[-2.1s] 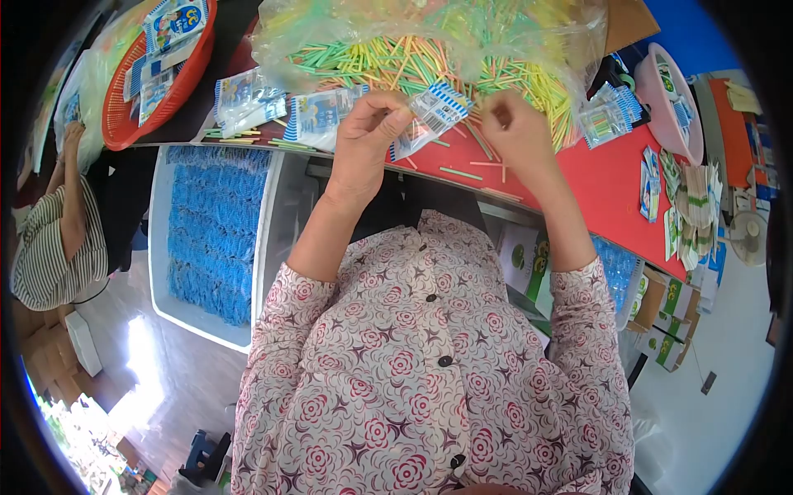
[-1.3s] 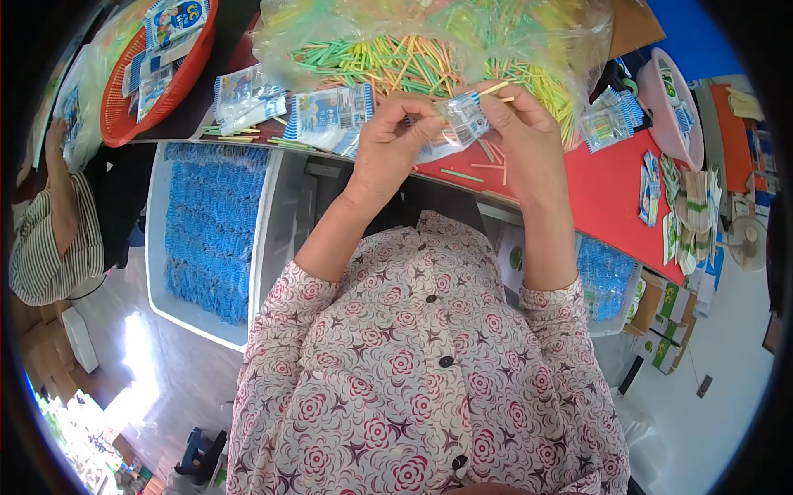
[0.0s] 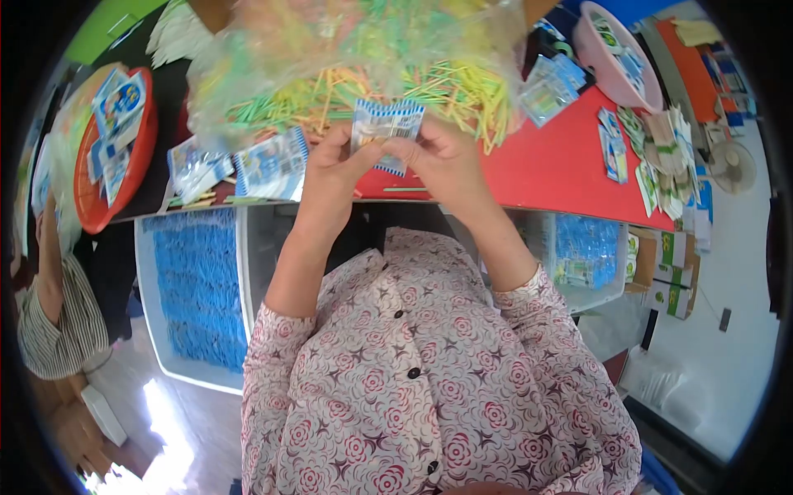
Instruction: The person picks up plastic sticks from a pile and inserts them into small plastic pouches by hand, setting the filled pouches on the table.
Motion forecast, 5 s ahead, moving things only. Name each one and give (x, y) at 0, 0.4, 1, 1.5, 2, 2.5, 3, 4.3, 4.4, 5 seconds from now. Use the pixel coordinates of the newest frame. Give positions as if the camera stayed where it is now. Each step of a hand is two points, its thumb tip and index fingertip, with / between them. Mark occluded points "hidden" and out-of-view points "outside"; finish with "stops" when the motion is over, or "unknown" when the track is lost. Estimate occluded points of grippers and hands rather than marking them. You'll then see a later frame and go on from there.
small blue-edged plastic pouch: (387, 134) (556, 105) (544, 86) (539, 93) stops
small blue-edged plastic pouch: (270, 165) (270, 165) (270, 165) (285, 162) (339, 162) (371, 180) (329, 170) (300, 159) (297, 157) (369, 89)
left hand: (376, 143)/(379, 129) (295, 156)/(297, 142) (272, 175)/(266, 160) (275, 156)/(267, 151) (320, 161)/(312, 152) (350, 183)/(347, 183) (306, 171)/(306, 167) (279, 166)/(282, 164) (274, 166)/(278, 164) (342, 102)/(351, 102)
right hand: (400, 142)/(398, 119) (568, 108)/(564, 105) (534, 95)/(558, 88) (527, 98)/(541, 84) (362, 153)/(355, 149) (380, 162)/(377, 165) (354, 106)/(362, 103) (347, 96)/(355, 84) (351, 97)/(358, 84) (370, 128)/(373, 128)

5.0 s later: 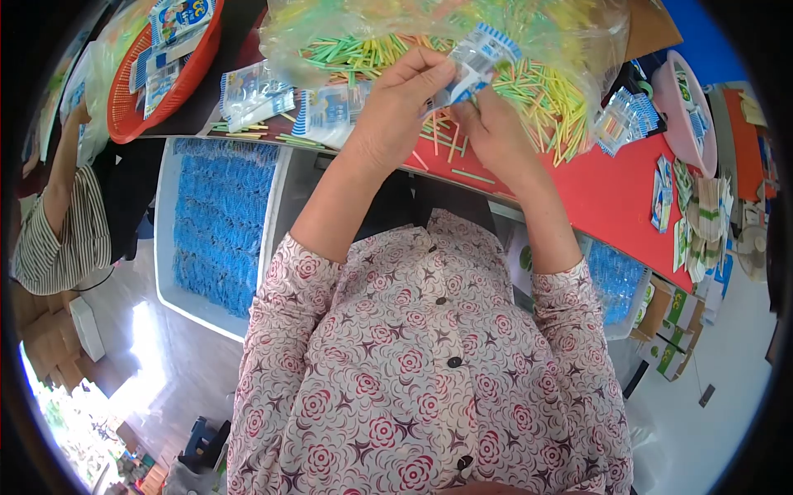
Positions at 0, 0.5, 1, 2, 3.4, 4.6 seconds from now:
small blue-edged plastic pouch: (471, 67) (413, 65) (376, 81) (459, 62) (473, 133) (464, 135)
bunch of colored plastic sticks: hidden (497, 99) (502, 103) (513, 114) (577, 115) (533, 115)
left hand: (450, 70)/(458, 73) (380, 74)/(390, 71) (348, 92)/(355, 86) (447, 71)/(459, 70) (450, 122)/(462, 108) (445, 120)/(457, 110)
right hand: (460, 105)/(460, 106) (491, 101)/(486, 92) (484, 146)/(462, 130) (516, 88)/(503, 82) (609, 100)/(579, 86) (542, 93)/(516, 89)

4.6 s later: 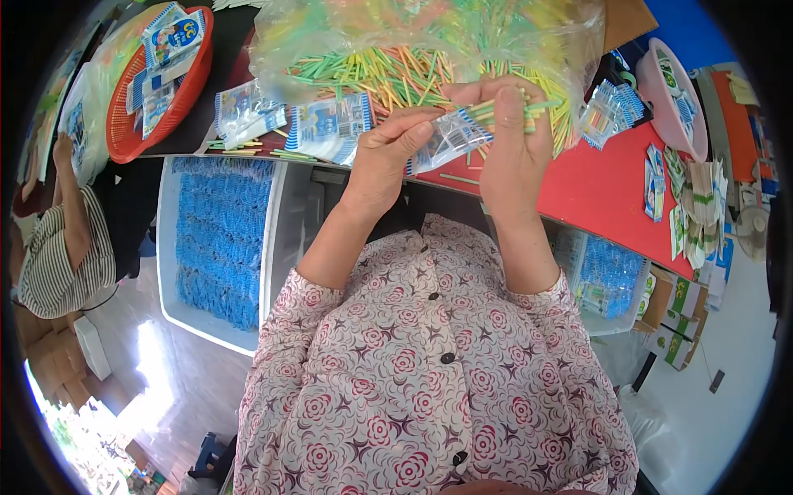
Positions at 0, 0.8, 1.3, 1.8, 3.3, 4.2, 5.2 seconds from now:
bunch of colored plastic sticks: (506, 114) (453, 117) (446, 132) (443, 142) (438, 132) (443, 141) (438, 139)
pink and green plastic sticks: hidden hidden hidden hidden (518, 91) (497, 89) hidden
left hand: (427, 127)/(438, 116) (422, 120)/(425, 115) (422, 123)/(426, 119) (441, 120)/(439, 106) (414, 121)/(416, 99) (415, 116)/(420, 110) (415, 112)/(420, 113)
right hand: (512, 92)/(488, 91) (497, 75)/(461, 59) (548, 52)/(492, 28) (466, 84)/(450, 65) (510, 93)/(505, 85) (479, 100)/(473, 92) (458, 111)/(477, 69)

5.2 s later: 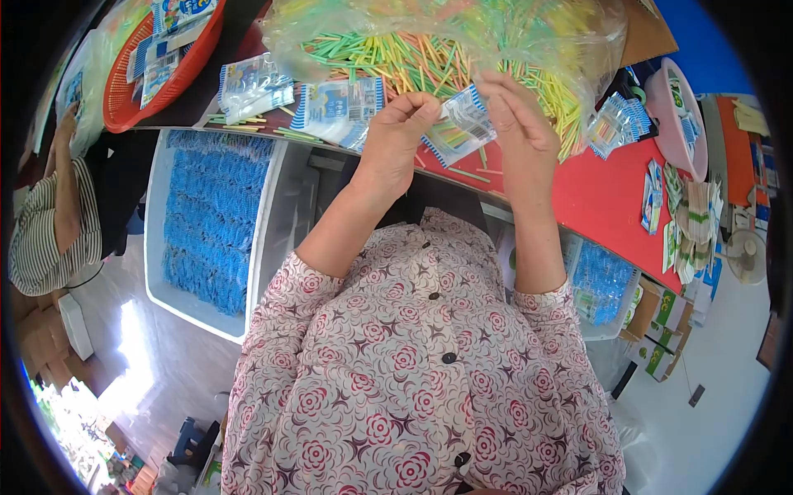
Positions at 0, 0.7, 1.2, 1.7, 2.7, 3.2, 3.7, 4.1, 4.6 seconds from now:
small blue-edged plastic pouch: (460, 125) (540, 131) (611, 130) stops
small blue-edged plastic pouch: (339, 108) (339, 108) (339, 108) (353, 112) (433, 140) (385, 128) (355, 103) (364, 100) (356, 97)
bunch of colored plastic sticks: (456, 131) (541, 133) hidden hidden hidden hidden hidden hidden hidden
left hand: (434, 102)/(439, 104) (472, 122)/(475, 101) (348, 107)/(350, 96) (353, 100)/(349, 92) (429, 147)/(419, 136) (377, 130)/(376, 127) (336, 109)/(339, 106) (344, 105)/(347, 104) (339, 103)/(342, 103)
right hand: (481, 105)/(505, 67) (550, 141)/(545, 127) (608, 134)/(613, 143) (603, 142)/(609, 130) (465, 134)/(460, 138) (451, 91)/(448, 92) (432, 94)/(438, 85) (413, 99)/(431, 86) (432, 90)/(433, 81)

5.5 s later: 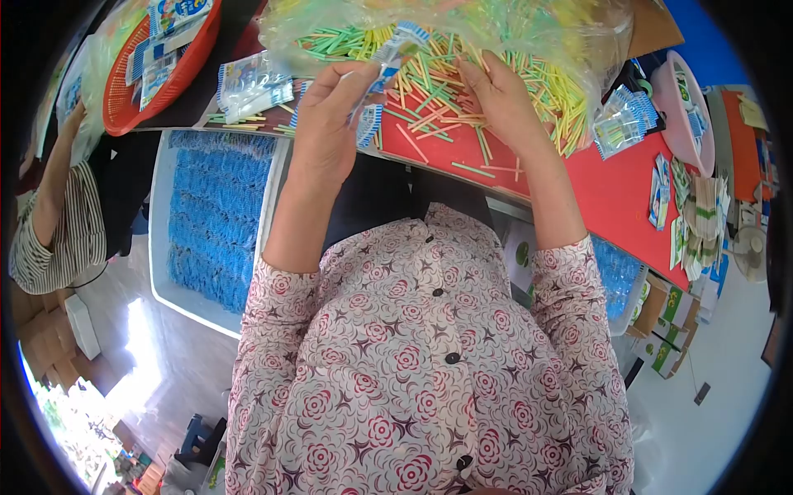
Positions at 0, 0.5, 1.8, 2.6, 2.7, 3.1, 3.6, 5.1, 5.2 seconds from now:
small blue-edged plastic pouch: (393, 56) (364, 79) (360, 83) (516, 97) (492, 56) (444, 54) (412, 63) (445, 108) (449, 110)
bunch of colored plastic sticks: (471, 54) (442, 63) (460, 50) (484, 62) (488, 64) (503, 72) (516, 73) (552, 90) (547, 93)
left hand: (364, 70)/(371, 68) (342, 90)/(347, 90) (335, 95)/(343, 94) (497, 83)/(499, 83) (472, 64)/(479, 64) (420, 53)/(450, 49) (393, 67)/(411, 63) (425, 112)/(419, 99) (425, 113)/(419, 99)
right hand: (462, 68)/(464, 75) (434, 90)/(443, 70) (451, 62)/(459, 66) (465, 85)/(459, 82) (473, 75)/(463, 71) (492, 62)/(470, 61) (523, 60)/(503, 56) (543, 79)/(523, 80) (535, 81)/(514, 79)

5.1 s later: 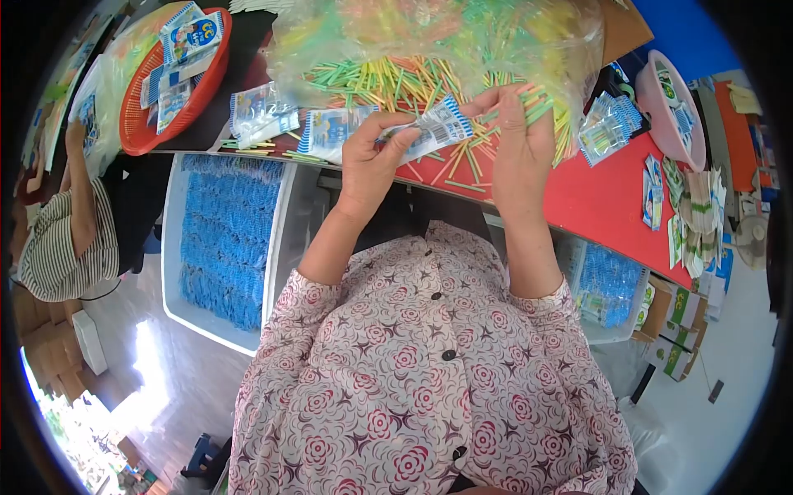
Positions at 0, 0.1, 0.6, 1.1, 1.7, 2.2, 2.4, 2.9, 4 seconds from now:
small blue-edged plastic pouch: (434, 130) (435, 132) (438, 134) (438, 139) (445, 132) (446, 136) (447, 135) (448, 142) (442, 133)
bunch of colored plastic sticks: (520, 105) (516, 108) (498, 109) (495, 105) (534, 107) (513, 117) (509, 113) (494, 101) (453, 119)
left hand: (416, 135)/(410, 124) (416, 135)/(411, 124) (424, 135)/(424, 120) (421, 136)/(421, 126) (433, 137)/(434, 128) (439, 140)/(438, 131) (440, 142)/(439, 134) (440, 141)/(438, 136) (429, 127)/(429, 123)
right hand: (510, 97)/(495, 99) (503, 99)/(487, 100) (476, 106)/(464, 104) (477, 105)/(474, 107) (537, 96)/(514, 91) (507, 105)/(486, 102) (501, 102)/(484, 99) (490, 95)/(472, 93) (482, 82)/(452, 70)

